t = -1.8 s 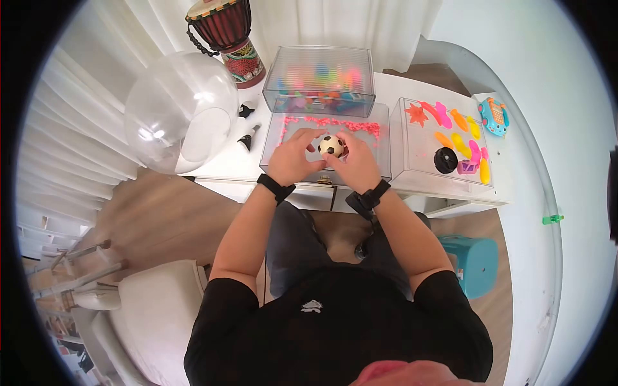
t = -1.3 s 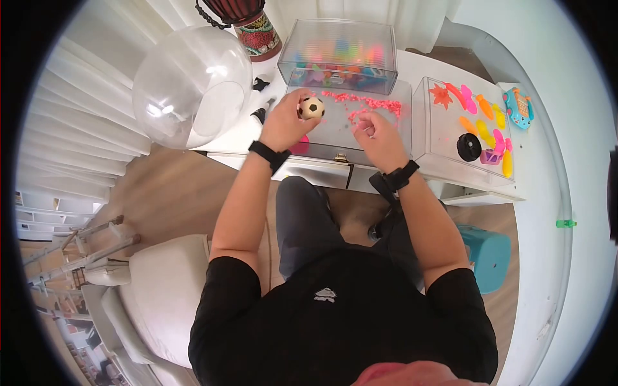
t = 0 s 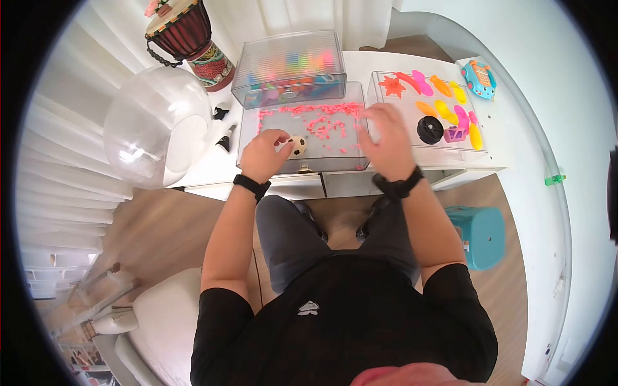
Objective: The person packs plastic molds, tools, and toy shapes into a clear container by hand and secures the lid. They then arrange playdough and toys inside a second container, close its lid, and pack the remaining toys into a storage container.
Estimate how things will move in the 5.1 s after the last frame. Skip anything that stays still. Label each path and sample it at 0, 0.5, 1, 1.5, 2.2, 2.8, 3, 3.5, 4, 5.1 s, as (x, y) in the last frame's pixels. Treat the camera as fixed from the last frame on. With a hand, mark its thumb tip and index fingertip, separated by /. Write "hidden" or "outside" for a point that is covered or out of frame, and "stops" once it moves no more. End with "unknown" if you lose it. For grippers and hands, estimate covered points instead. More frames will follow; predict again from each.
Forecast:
black round plastic mold: (430, 129) (428, 129) (357, 122) (297, 136) (281, 144) (280, 154) (276, 154) (282, 158) stops
left hand: (293, 146)/(287, 140) (293, 145)/(287, 140) (295, 148)/(286, 130) (296, 153)/(288, 120) (285, 147)/(276, 140) (281, 156)/(276, 148) (273, 149)/(273, 140) (278, 152)/(282, 147) (297, 143)/(293, 139) (298, 144)/(291, 135)
right hand: (360, 131)/(365, 117) (422, 136)/(433, 121) (355, 136)/(365, 111) (292, 143)/(304, 126) (305, 133)/(311, 128) (304, 139)/(310, 133) (305, 139)/(310, 135) (305, 142)/(311, 136) (309, 137)/(312, 131) (440, 133)/(452, 123)

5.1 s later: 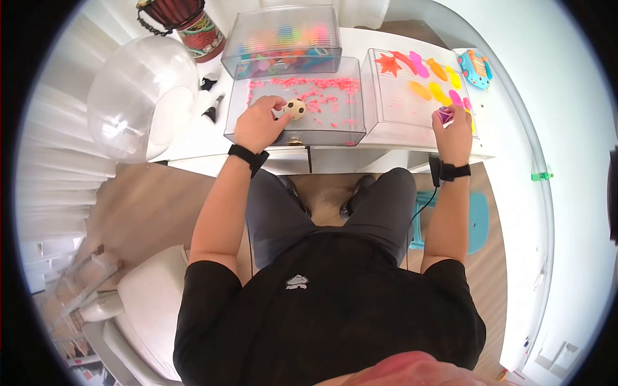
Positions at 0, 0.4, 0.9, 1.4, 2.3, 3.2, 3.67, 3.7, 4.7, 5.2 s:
small purple toy basket: (445, 115) (340, 102) (326, 103) (313, 121) hidden hidden hidden hidden hidden (295, 128)
yellow corn-shaped mold: (469, 123) (469, 123) (469, 123) (469, 123) (469, 123) (469, 118) (456, 108) (449, 105) (318, 103) (321, 119)
left hand: (289, 115)/(283, 105) (291, 117)/(284, 102) (321, 115)/(326, 94) (301, 124)/(305, 114) (321, 113)/(322, 101) (331, 116)/(325, 109) (330, 116)/(324, 108) (330, 117)/(324, 107) (324, 112)/(321, 94) (318, 119)/(321, 111)
right hand: (435, 114)/(448, 106) (331, 113)/(337, 91) (317, 107)/(326, 93) (322, 103)/(333, 90) (325, 104)/(334, 93) (465, 118)/(477, 114) (450, 111)/(461, 105) (442, 109)/(453, 102) (328, 103)/(333, 95) (328, 99)/(335, 95)

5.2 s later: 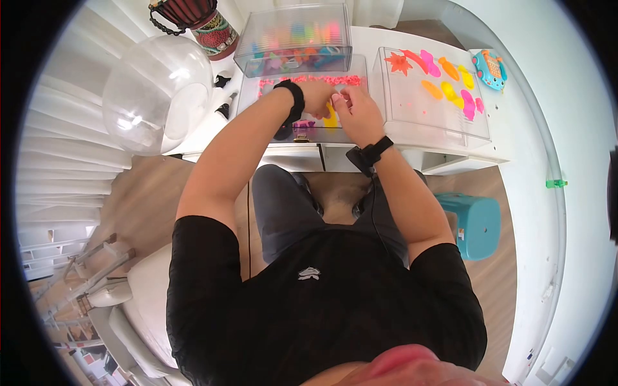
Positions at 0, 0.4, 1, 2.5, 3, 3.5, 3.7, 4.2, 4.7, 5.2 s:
yellow corn-shaped mold: (330, 117) (321, 125) stops
light orange oblong mold: (432, 90) (432, 90) (432, 90) (322, 100) (335, 121) (336, 124) (341, 126) stops
right hand: (335, 97)/(343, 94) (336, 97)/(343, 94) (338, 98)/(342, 93) (332, 102)/(336, 99) (339, 95)/(342, 92) (341, 94)/(345, 92) (341, 94)/(344, 92) (344, 96)/(347, 91) (451, 94)/(457, 84) (451, 104)/(452, 94)

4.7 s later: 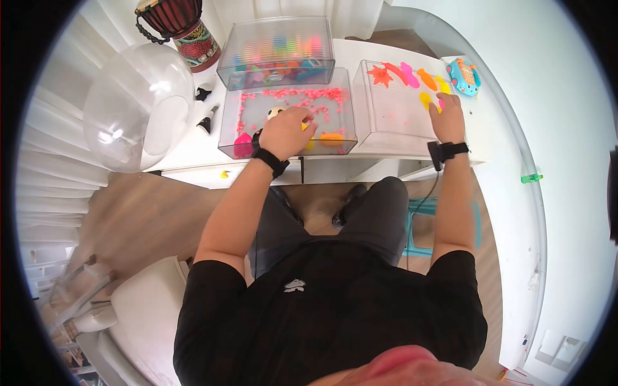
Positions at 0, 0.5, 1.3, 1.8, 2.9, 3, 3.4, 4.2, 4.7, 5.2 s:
yellow curved animal mold: (428, 101) (426, 100) (317, 110) (291, 111) (254, 125) (254, 126) hidden hidden (242, 126) (242, 126)
left hand: (314, 126)/(308, 121) (313, 127)/(308, 124) (310, 121)/(307, 96) (275, 112)/(279, 104) (248, 102)/(245, 104) (249, 104)/(246, 106) (286, 120)/(283, 112) (290, 123)/(286, 114) stops
right hand: (430, 104)/(436, 94) (430, 113)/(431, 103) (319, 118)/(319, 110) (319, 117)/(323, 105) (311, 128)/(316, 121) (311, 128)/(316, 121) (312, 127)/(316, 119) (446, 107)/(457, 104) (447, 115)/(455, 109) (447, 116)/(452, 111)

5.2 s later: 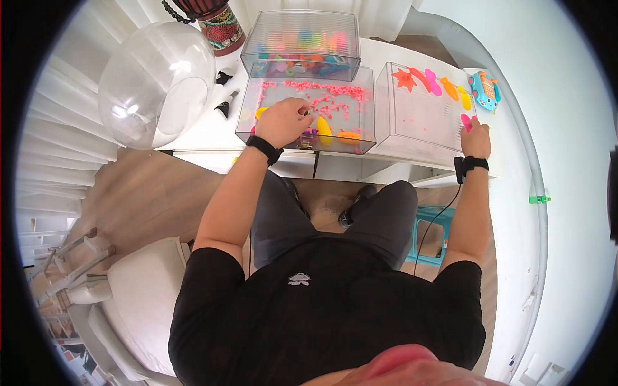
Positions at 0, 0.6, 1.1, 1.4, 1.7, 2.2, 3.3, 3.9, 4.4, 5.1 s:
magenta animal mold: (466, 123) (358, 108) (323, 118) (310, 107) (310, 99) (319, 110) (326, 114) stops
small pink shell mold: (476, 124) (476, 124) (476, 124) (476, 124) (476, 124) (476, 124) (476, 124) (476, 120) (463, 108) (337, 110)
left hand: (310, 117)/(306, 110) (310, 117)/(308, 96) (312, 119)/(315, 109) (303, 108)/(301, 104) (307, 94)/(304, 89) (312, 102)/(312, 98) (321, 117)/(313, 116) (319, 115)/(311, 116) (318, 114)/(310, 114) (320, 116)/(314, 108)
right hand: (465, 127)/(470, 123) (362, 120)/(367, 110) (327, 125)/(328, 115) (330, 116)/(340, 98) (330, 116)/(338, 103) (332, 117)/(337, 108) (352, 115)/(350, 109) (474, 119)/(481, 117) (460, 110)/(464, 109) (336, 116)/(339, 106)

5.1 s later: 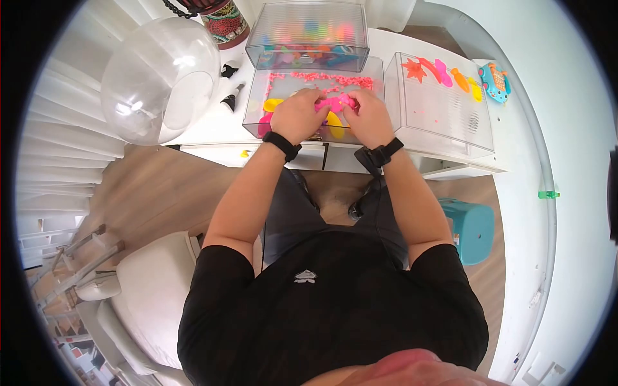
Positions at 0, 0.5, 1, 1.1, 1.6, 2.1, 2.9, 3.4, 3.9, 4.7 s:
small pink shell mold: (346, 100) (344, 102) (347, 82) (351, 100) (351, 109) (348, 110) (348, 110) (348, 110) hidden hidden
red-orange maple leaf mold: (414, 69) (414, 69) (414, 69) (414, 69) (414, 69) (414, 69) (411, 67) (413, 66) (346, 101) (348, 98)
left hand: (328, 107)/(322, 99) (338, 103)/(343, 94) (340, 89)/(340, 82) (348, 95)/(349, 89) (345, 104)/(351, 102) (328, 105)/(322, 101) (325, 101)/(319, 101) (326, 102)/(318, 103) (325, 101)/(320, 97) (338, 95)/(335, 93)
right hand: (345, 107)/(348, 96) (343, 107)/(347, 97) (355, 98)/(363, 86) (360, 94)/(367, 86) (362, 93)/(366, 88) (360, 95)/(367, 88) (408, 69)/(418, 63) (405, 70)/(416, 60) (338, 109)/(349, 85) (343, 106)/(357, 87)

